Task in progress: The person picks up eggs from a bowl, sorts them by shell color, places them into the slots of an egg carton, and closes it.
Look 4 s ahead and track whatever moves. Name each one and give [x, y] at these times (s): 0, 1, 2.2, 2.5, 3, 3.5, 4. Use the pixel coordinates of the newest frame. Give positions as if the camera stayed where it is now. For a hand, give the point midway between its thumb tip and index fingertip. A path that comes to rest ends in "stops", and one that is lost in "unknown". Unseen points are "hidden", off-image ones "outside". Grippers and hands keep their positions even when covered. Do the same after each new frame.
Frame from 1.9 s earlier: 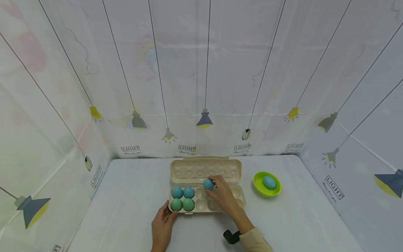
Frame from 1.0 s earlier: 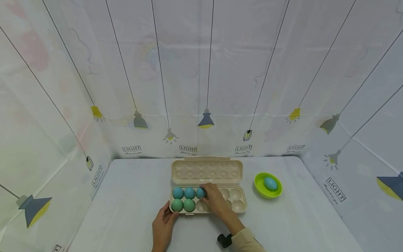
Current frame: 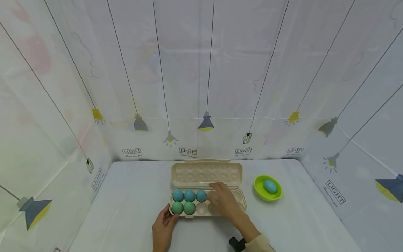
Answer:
right hand: [213, 188] [260, 178] [270, 182] stops

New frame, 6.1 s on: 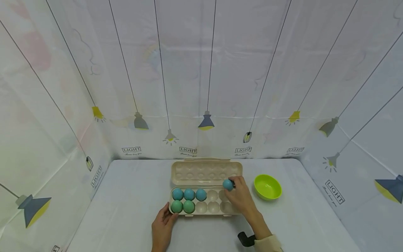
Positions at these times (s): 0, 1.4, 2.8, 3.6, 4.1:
blue egg: [228, 185] [212, 195] stops
left hand: [179, 205] [179, 205] [179, 205] [178, 160] [183, 160]
right hand: [231, 184] [217, 192] [237, 159] [237, 161] [239, 163]

